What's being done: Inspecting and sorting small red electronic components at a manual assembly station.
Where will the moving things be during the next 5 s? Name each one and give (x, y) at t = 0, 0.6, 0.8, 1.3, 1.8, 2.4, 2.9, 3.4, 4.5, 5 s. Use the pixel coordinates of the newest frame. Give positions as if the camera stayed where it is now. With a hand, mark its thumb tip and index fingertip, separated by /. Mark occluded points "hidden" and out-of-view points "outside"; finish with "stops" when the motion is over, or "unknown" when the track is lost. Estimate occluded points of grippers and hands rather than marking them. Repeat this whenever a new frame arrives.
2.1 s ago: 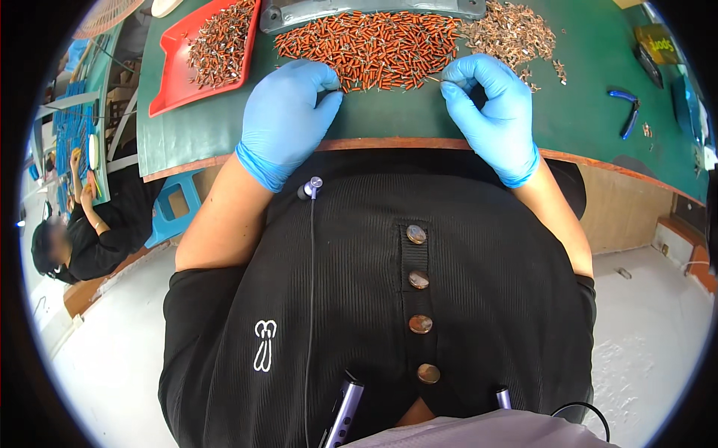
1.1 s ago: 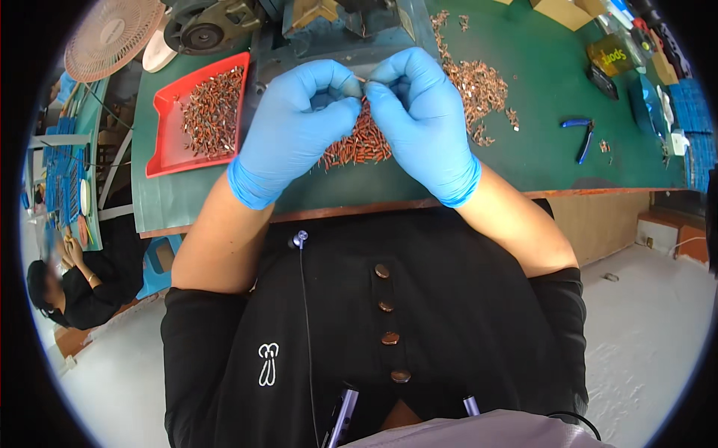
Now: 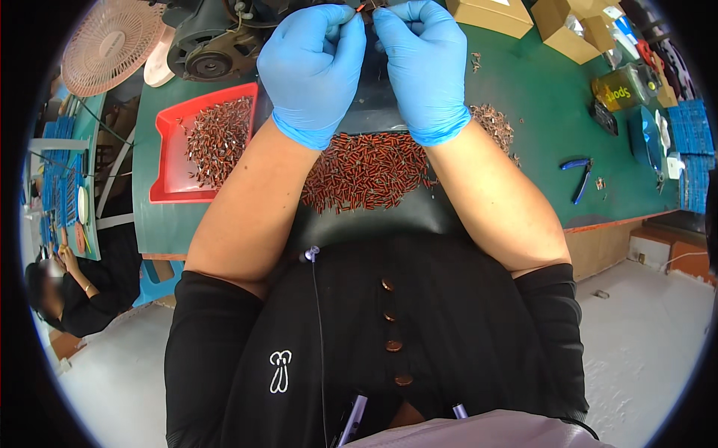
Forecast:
small copper metal terminal: hidden hidden hidden hidden hidden hidden hidden (429, 179) hidden (388, 199)
left hand: (356, 19)/(347, 11) (361, 16)/(357, 7) (360, 19)/(359, 10) (302, 40)/(294, 39) (218, 130)/(214, 123) (382, 160)/(381, 146) (417, 183)/(416, 169) (419, 184)/(425, 172) (275, 180)/(274, 179) (291, 176)/(291, 172)
right hand: (377, 13)/(384, 22) (376, 12)/(382, 22) (376, 13)/(382, 22) (432, 67)/(431, 70) (452, 178)/(451, 171) (460, 174)/(462, 173) (456, 176)/(459, 170) (433, 185)/(439, 171) (408, 195)/(410, 191) (395, 203)/(396, 198)

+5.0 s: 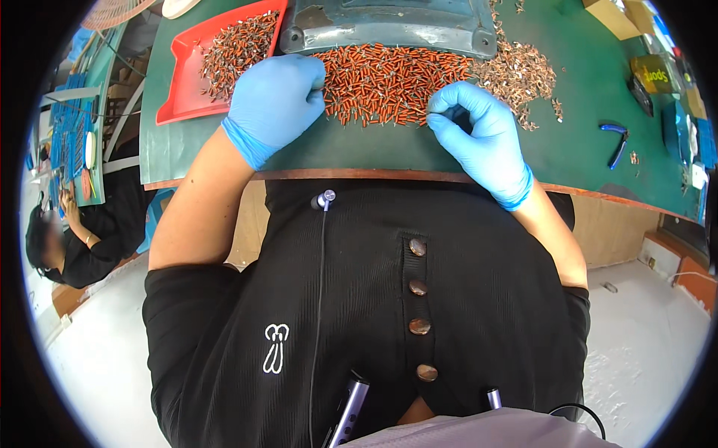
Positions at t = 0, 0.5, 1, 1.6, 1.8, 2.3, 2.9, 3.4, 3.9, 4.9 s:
small copper metal terminal: (424, 114) (426, 84) (424, 87) (432, 39) outside outside outside hidden hidden hidden
small red cylindrical component: hidden (413, 66) (418, 67) (427, 51) (421, 10) outside outside hidden hidden hidden
left hand: (314, 88)/(315, 84) (401, 69)/(410, 61) (415, 76)/(418, 53) (414, 63)/(417, 53) (408, 21)/(411, 13) outside outside outside (227, 52)/(223, 43) (455, 85)/(459, 74)
right hand: (431, 120)/(432, 114) (431, 94)/(437, 81) (435, 98)/(441, 87) (441, 52)/(445, 46) (438, 12)/(439, 4) outside outside (499, 10)/(496, 10) (502, 115)/(506, 112) (472, 86)/(469, 71)

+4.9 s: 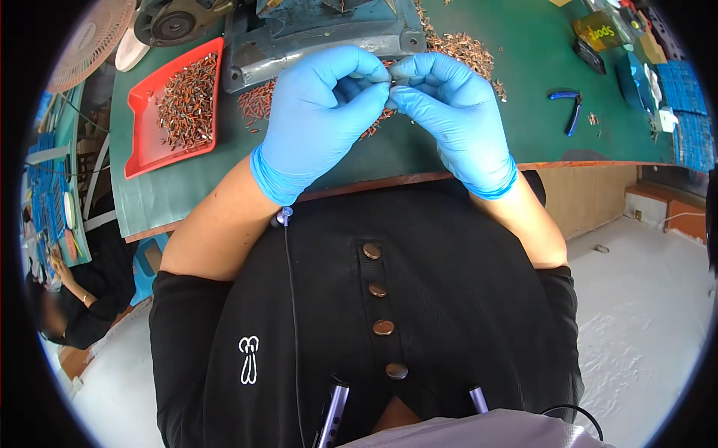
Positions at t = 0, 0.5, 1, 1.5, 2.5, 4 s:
small copper metal terminal: (392, 85) hidden hidden hidden (376, 94) (342, 73)
left hand: (382, 93)/(384, 82) (392, 105)/(386, 96) (390, 108)/(377, 101) (393, 107)/(385, 88) (368, 103)/(368, 91) (336, 108)/(342, 94)
right hand: (398, 90)/(394, 76) (404, 100)/(399, 97) (406, 96)/(400, 102) (411, 84)/(397, 86) (381, 102)/(376, 102) (351, 85)/(349, 77)

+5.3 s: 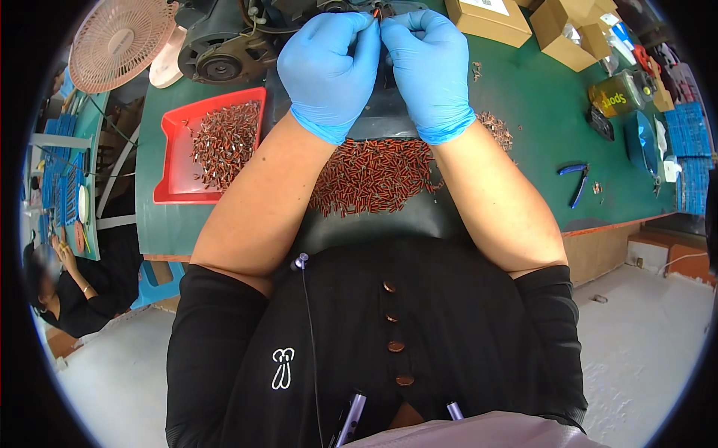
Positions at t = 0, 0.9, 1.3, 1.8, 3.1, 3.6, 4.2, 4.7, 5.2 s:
small copper metal terminal: hidden hidden hidden (440, 177) (449, 173) (461, 171) (430, 192) (403, 211) (394, 209)
left hand: (373, 26)/(369, 23) (256, 108)/(247, 102) (204, 140)/(198, 127) (407, 185)/(412, 161) (439, 179)/(439, 170) (451, 179)/(449, 163) (386, 186)/(386, 183) (316, 205)/(319, 203) (320, 200)/(322, 195)
right hand: (384, 25)/(387, 29) (465, 147)/(462, 147) (444, 184)/(445, 180) (445, 179)/(446, 175) (455, 176)/(453, 172) (468, 168)/(463, 166) (427, 201)/(432, 196) (415, 214)/(417, 210) (404, 212)/(405, 207)

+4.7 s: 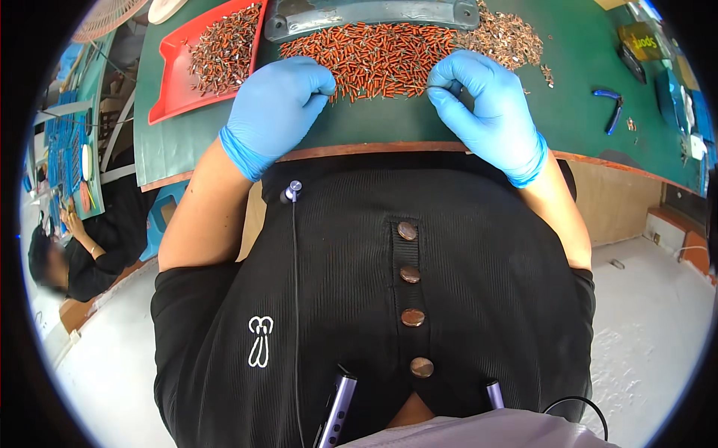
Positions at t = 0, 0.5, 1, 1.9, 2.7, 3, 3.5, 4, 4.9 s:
small copper metal terminal: (424, 90) (413, 87) (394, 5) outside outside outside hidden hidden hidden
small red cylindrical component: hidden hidden (395, 18) outside outside outside hidden hidden hidden
left hand: (322, 94)/(325, 92) (327, 89)/(330, 83) (386, 25)/(393, 15) outside outside outside (209, 20)/(208, 15) (220, 28)/(215, 22) (433, 67)/(436, 47)
right hand: (439, 95)/(441, 89) (426, 91)/(427, 86) (403, 13)/(409, 6) outside outside outside (497, 82)/(495, 77) (496, 81)/(500, 78) (480, 71)/(482, 67)

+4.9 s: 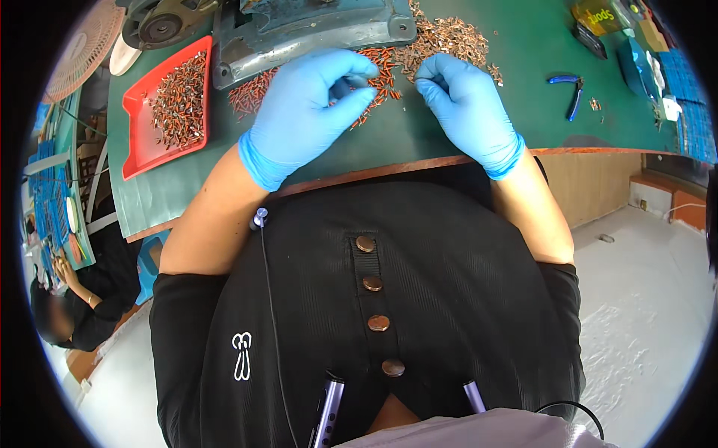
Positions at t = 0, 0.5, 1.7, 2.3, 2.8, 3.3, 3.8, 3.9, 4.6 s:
small copper metal terminal: hidden (398, 80) (376, 97) (360, 109) (356, 114) (313, 74) outside outside outside
left hand: (369, 94)/(371, 71) (394, 104)/(392, 76) (360, 105)/(365, 93) (251, 133)/(252, 130) (260, 136)/(254, 133) (304, 97)/(306, 84) (304, 10)/outside outside outside
right hand: (422, 85)/(423, 80) (403, 87)/(406, 76) (381, 103)/(387, 95) (370, 112)/(372, 106) (368, 117)/(371, 113) (331, 85)/(331, 74) outside outside outside

